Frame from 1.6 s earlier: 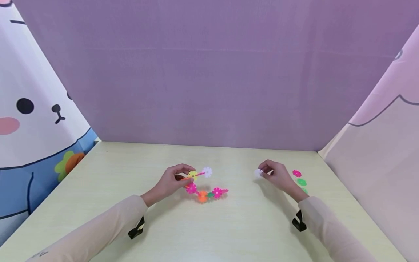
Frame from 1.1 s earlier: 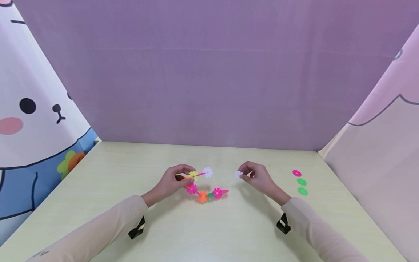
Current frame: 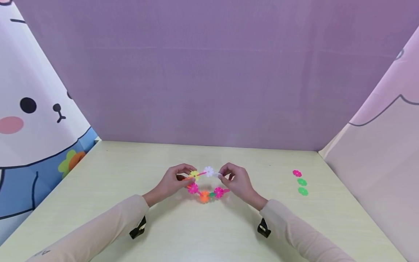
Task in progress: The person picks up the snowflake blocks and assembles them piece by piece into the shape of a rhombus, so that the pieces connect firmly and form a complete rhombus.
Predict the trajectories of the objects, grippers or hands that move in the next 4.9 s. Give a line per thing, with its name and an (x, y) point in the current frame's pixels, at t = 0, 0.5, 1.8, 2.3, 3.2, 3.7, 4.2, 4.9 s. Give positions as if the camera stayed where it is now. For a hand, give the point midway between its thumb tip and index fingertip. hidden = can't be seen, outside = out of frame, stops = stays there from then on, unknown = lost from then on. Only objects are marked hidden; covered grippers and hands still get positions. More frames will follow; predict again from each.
pink snowflake block: (202, 173) (201, 175) (198, 175) (198, 177) (195, 178) stops
white snowflake block: (209, 171) (208, 172) (204, 171) (203, 173) (201, 175) stops
white snowflake block: (217, 174) (216, 175) (211, 173) (210, 175) (208, 176) (205, 176) stops
right hand: (217, 176) (217, 177) (213, 175) (211, 177) (213, 178) (235, 178) (265, 181) (294, 186)

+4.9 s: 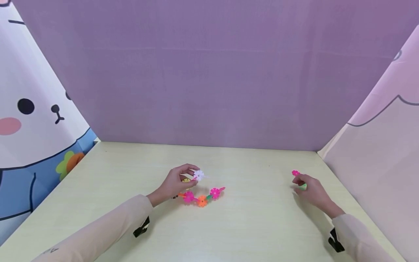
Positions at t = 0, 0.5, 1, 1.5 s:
right hand: (294, 187) (301, 192) (301, 192) (304, 190)

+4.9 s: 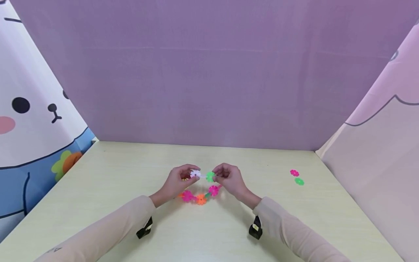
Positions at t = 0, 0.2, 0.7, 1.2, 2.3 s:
right hand: (211, 176) (212, 175) (210, 175) (212, 175) (264, 175)

